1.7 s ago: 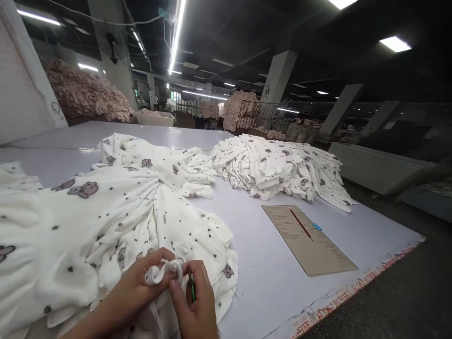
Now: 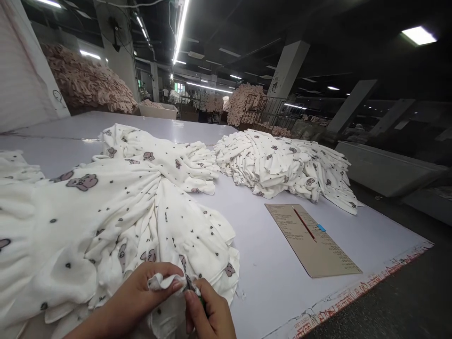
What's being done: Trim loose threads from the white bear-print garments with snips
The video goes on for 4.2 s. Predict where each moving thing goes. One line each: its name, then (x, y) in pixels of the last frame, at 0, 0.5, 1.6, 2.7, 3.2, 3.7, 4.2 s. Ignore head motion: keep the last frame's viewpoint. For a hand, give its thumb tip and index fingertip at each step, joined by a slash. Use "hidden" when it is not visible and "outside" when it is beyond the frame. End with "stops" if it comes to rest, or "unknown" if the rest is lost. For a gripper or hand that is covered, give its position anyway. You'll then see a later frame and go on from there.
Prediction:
green-handled thread snips: (194, 290) (199, 304) (226, 283) (249, 284) (214, 281) (215, 285) (220, 268)
white bear-print garment: (113, 235) (113, 234) (116, 232) (131, 232) (122, 238) (117, 237) (119, 238)
left hand: (186, 281)/(184, 292) (153, 307)/(184, 288) (135, 252)/(145, 248) (211, 265)/(209, 272) (177, 238)/(178, 256) (191, 260)/(186, 277) (194, 279)/(193, 289)
right hand: (187, 289)/(182, 310) (188, 299)/(186, 320) (223, 285)/(227, 310) (248, 283)/(247, 304) (202, 275)/(200, 279) (200, 278)/(204, 263) (206, 261)/(206, 272)

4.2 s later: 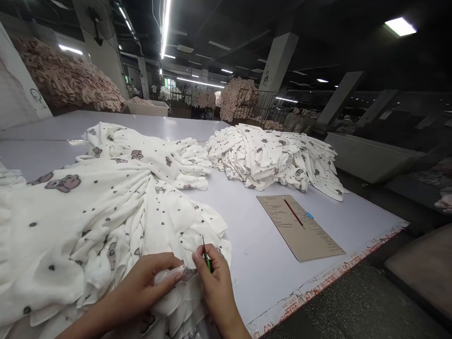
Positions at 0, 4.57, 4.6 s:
green-handled thread snips: (207, 257) (187, 243) (187, 243)
white bear-print garment: (102, 235) (85, 230) (84, 230)
left hand: (183, 270)/(182, 280) (129, 259)/(139, 236) (129, 259)/(139, 236)
right hand: (193, 252)/(194, 262) (170, 244)/(168, 245) (172, 241)/(170, 244)

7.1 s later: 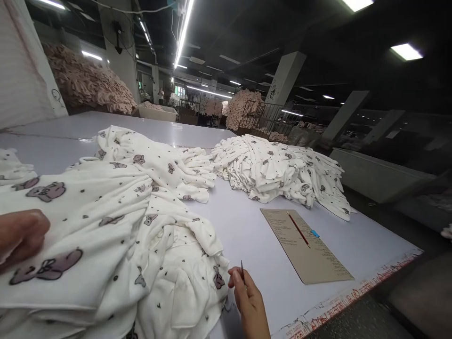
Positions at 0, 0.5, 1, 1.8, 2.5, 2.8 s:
green-handled thread snips: (242, 273) (224, 252) (205, 284) (204, 257) (195, 269) (193, 278)
white bear-print garment: hidden (94, 242) (91, 240) (83, 243) (82, 246) (80, 247)
right hand: (236, 271)/(230, 279) (220, 252)/(220, 245) (189, 280)/(183, 282) (194, 254)/(192, 267) (183, 265)/(182, 278) (179, 269)/(180, 279)

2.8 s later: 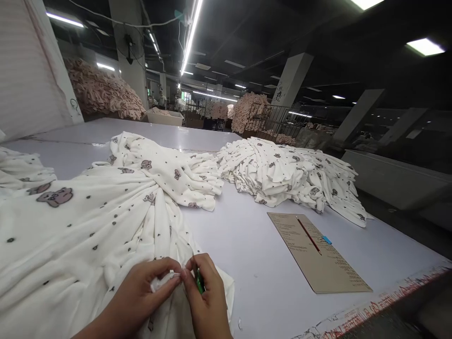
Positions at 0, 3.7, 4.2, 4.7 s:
green-handled thread snips: (199, 279) (229, 272) (269, 293) (248, 299)
white bear-print garment: (95, 243) hidden (131, 207) (131, 207)
right hand: (185, 269)/(186, 280) (224, 262)/(220, 258) (260, 282)/(253, 280) (236, 290)/(235, 284)

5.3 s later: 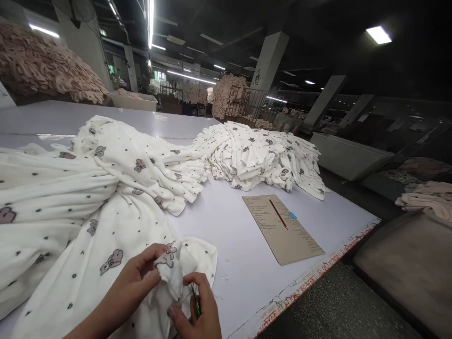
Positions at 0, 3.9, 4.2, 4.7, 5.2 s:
green-handled thread snips: (196, 302) (212, 291) (209, 300) (165, 291) (165, 272)
white bear-print garment: (127, 264) (127, 265) (127, 264) (121, 260) (113, 261)
left hand: (167, 265)/(168, 267) (125, 286)/(131, 275) (178, 270)/(182, 268) (131, 274)/(138, 261) (146, 289)/(158, 269)
right hand: (177, 304)/(183, 287) (208, 291)/(205, 310) (201, 297)/(199, 316) (146, 288)/(147, 278) (144, 267)/(144, 280)

